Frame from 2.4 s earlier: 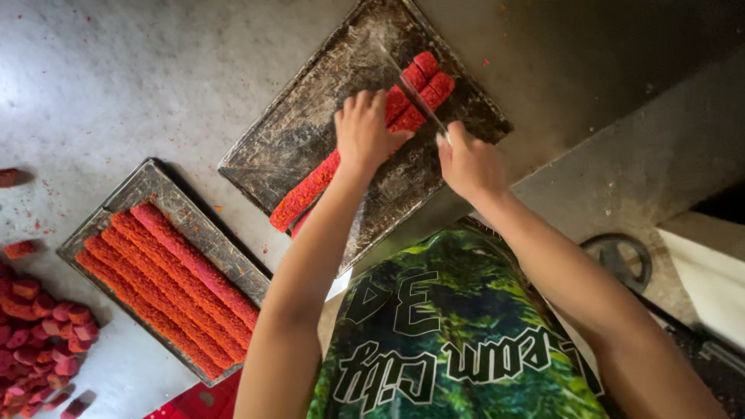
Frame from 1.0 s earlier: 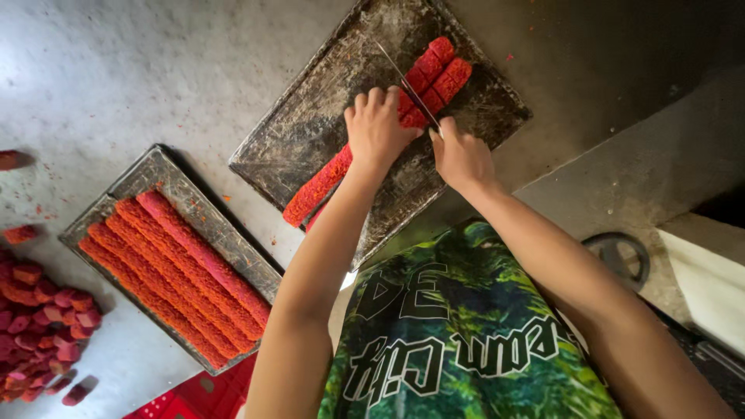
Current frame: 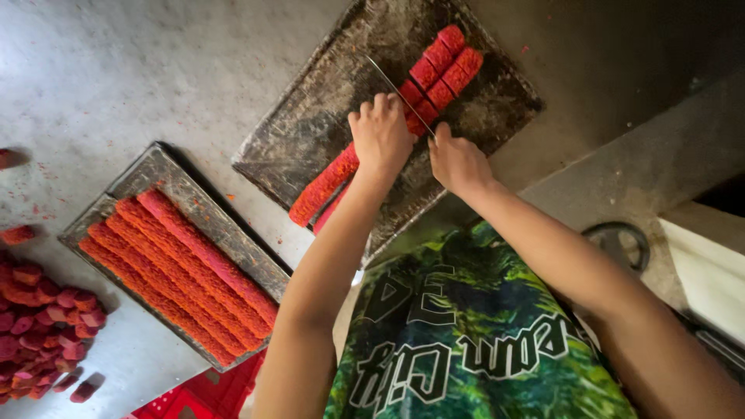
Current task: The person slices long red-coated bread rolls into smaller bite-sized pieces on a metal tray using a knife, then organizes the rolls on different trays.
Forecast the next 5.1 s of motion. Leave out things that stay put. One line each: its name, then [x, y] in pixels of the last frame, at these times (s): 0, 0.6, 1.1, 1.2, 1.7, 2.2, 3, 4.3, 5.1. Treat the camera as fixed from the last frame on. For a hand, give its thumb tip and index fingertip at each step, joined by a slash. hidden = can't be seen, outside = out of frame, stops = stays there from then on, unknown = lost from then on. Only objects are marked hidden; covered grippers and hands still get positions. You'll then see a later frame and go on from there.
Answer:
white-handled knife: [414, 113] [425, 115] [420, 141] [422, 141] [404, 127] [413, 141] [395, 136] [394, 161] [396, 175]
red crumb-coated bread roll: [375, 130] [383, 135] [376, 130] [376, 130] [381, 134] [383, 126] [385, 129] [391, 134] [380, 127]
red crumb-coated bread roll: [417, 122] [413, 136] [407, 130] [405, 129] [410, 136] [402, 137] [408, 139] [411, 149] [402, 139]
left hand: [412, 140]/[395, 103] [413, 149]/[387, 101] [404, 150]/[379, 111] [402, 150]/[378, 113] [406, 150]/[382, 107] [399, 162]/[373, 118] [396, 158]/[376, 127] [393, 183]/[368, 147] [384, 190]/[353, 150]
right hand: [435, 145]/[448, 144] [438, 141]/[452, 139] [439, 170]/[451, 166] [441, 173]/[454, 169] [423, 155]/[436, 152] [434, 172]/[446, 168] [416, 164]/[426, 159] [413, 190]/[427, 186] [418, 204]/[431, 201]

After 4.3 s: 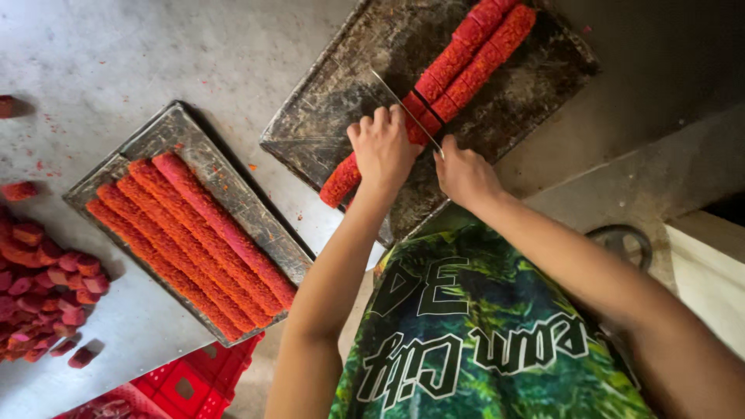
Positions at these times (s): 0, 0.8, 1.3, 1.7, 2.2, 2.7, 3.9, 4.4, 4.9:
white-handled knife: [419, 125] [422, 138] [416, 134] [404, 121] [412, 155] [399, 142] [411, 165] [387, 139] [403, 160]
red crumb-coated bread roll: [419, 95] [409, 86] [411, 89] [411, 83] [409, 86] [412, 84] [417, 79] stops
red crumb-coated bread roll: [438, 113] [429, 102] [432, 104] [431, 98] [429, 103] [432, 101] [437, 94] stops
left hand: [415, 148]/[394, 107] [404, 155]/[378, 110] [405, 152]/[382, 110] [407, 152]/[382, 110] [395, 169]/[369, 126] [397, 161]/[374, 127] [391, 170]/[368, 139] [391, 166]/[367, 130] [389, 178]/[360, 141]
right hand: [436, 157]/[449, 153] [442, 169]/[455, 168] [435, 163]/[449, 159] [420, 148]/[433, 146] [431, 188]/[444, 185] [422, 172]/[434, 168] [432, 195]/[445, 189] [410, 165]/[421, 158] [425, 191]/[438, 185]

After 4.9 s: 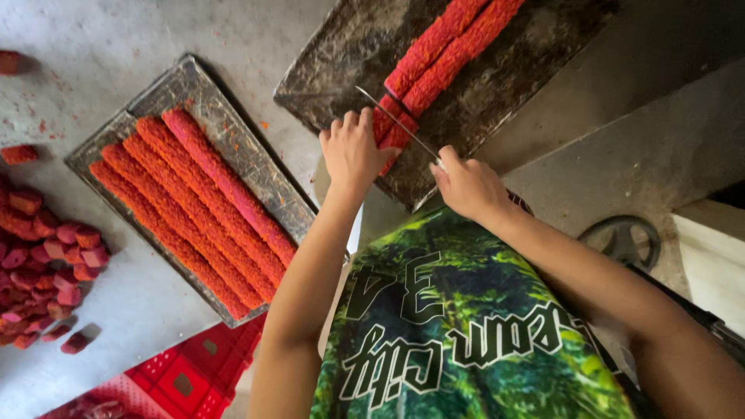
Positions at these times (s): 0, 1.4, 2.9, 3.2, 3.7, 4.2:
white-handled knife: [412, 135] [410, 134] [404, 157] stops
red crumb-coated bread roll: [431, 44] [438, 45] [421, 50] [412, 51] [419, 53] [419, 55]
red crumb-coated bread roll: [449, 63] [456, 63] [438, 69] [431, 69] [440, 71] [438, 74]
left hand: [395, 154]/[368, 114] [397, 158]/[370, 112] [388, 169]/[358, 126] [382, 167]/[355, 133] [384, 165]/[355, 135] [371, 152]/[357, 134]
right hand: [433, 168]/[446, 163] [431, 167]/[444, 163] [429, 191]/[438, 183] [428, 191]/[440, 184] stops

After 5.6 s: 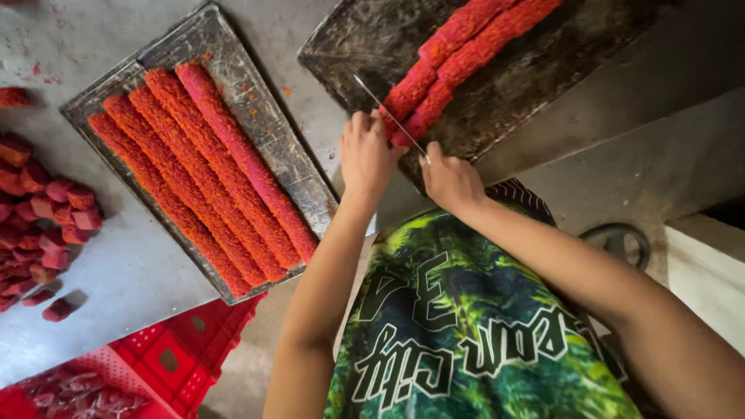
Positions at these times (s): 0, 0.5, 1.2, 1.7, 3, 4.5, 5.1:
white-handled knife: [403, 129] [683, 59] outside stops
dark worn metal tray: [482, 41] [482, 41] outside [515, 18] [124, 330] [470, 36] [470, 36]
red crumb-coated bread roll: [456, 33] outside outside outside hidden hidden hidden
red crumb-coated bread roll: [474, 55] [519, 22] [524, 6] [528, 27] hidden hidden hidden
pinkish-red bread roll: [247, 159] [247, 159] [247, 159] [247, 159] [247, 159] [292, 149] [316, 136]
left hand: [402, 151]/[378, 114] [419, 140]/[375, 107] [408, 142]/[395, 139] [395, 132]/[394, 140] [383, 328]/[379, 325] [349, 231]/[325, 229] [363, 232]/[333, 233]
right hand: [421, 160]/[434, 154] [645, 75]/[663, 74] outside outside [95, 217]/[115, 219] [304, 111]/[309, 91] [296, 93]/[307, 80]

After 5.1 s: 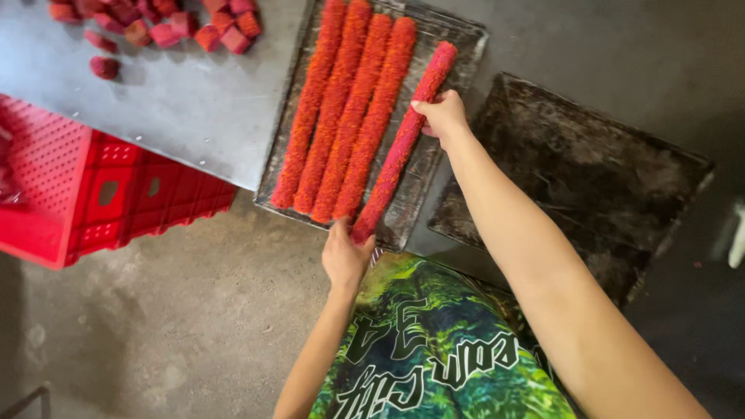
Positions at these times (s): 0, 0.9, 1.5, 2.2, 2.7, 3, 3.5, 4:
white-handled knife: [740, 215] [740, 215] [740, 215] [740, 215] [740, 215] [740, 215] [707, 219] [641, 291]
pinkish-red bread roll: [404, 142] [568, 156] [568, 156] [568, 156] [568, 156] [557, 159] [530, 186] [529, 198]
orange-red crumb-coated bread roll: [375, 120] [375, 120] [359, 125] [470, 188] [539, 212] [517, 206] [505, 206] [507, 214]
left hand: [373, 236]/[347, 217] [458, 166]/[448, 127] [345, 217]/[324, 199] [378, 230]/[382, 201] [490, 196]/[504, 164] [549, 177]/[569, 141] [531, 220]/[546, 186] [508, 236]/[562, 208]
right hand: [415, 103]/[426, 103] [568, 194]/[568, 197] [366, 76]/[388, 73] [508, 174]/[512, 167] [577, 251]/[567, 247] [625, 234]/[643, 236] [649, 221]/[657, 216] [557, 286]/[568, 283]

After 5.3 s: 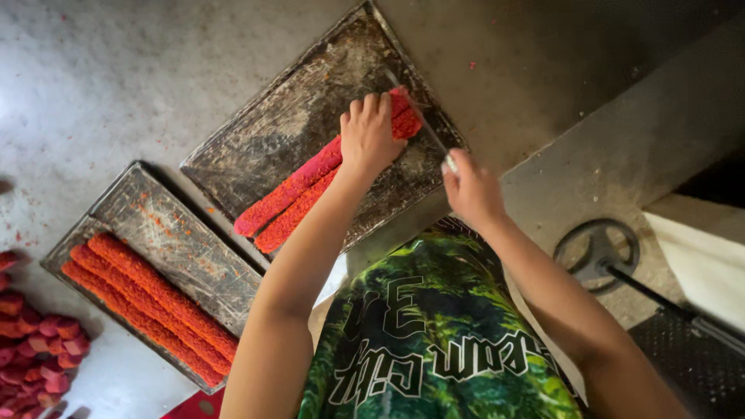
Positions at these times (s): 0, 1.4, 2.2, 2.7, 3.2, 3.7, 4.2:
white-handled knife: [433, 134] [411, 88] [408, 134] [407, 135] [399, 128] [396, 150] [394, 152]
pinkish-red bread roll: [325, 162] [336, 146] [323, 164] [328, 162] [336, 169] [328, 164] [326, 164]
orange-red crumb-coated bread roll: [332, 189] [343, 169] [311, 199] [312, 198] [324, 202] [374, 150] [309, 206]
left hand: [404, 145]/[386, 91] [401, 120]/[397, 86] [387, 152]/[365, 99] [387, 150]/[370, 108] [394, 147]/[383, 112] [380, 166]/[360, 116] [378, 164]/[359, 121]
right hand: [445, 167]/[451, 153] [428, 143]/[441, 141] [419, 167]/[432, 168] [425, 175]/[437, 173] [414, 168]/[427, 170] [412, 187]/[423, 187] [414, 189]/[428, 189]

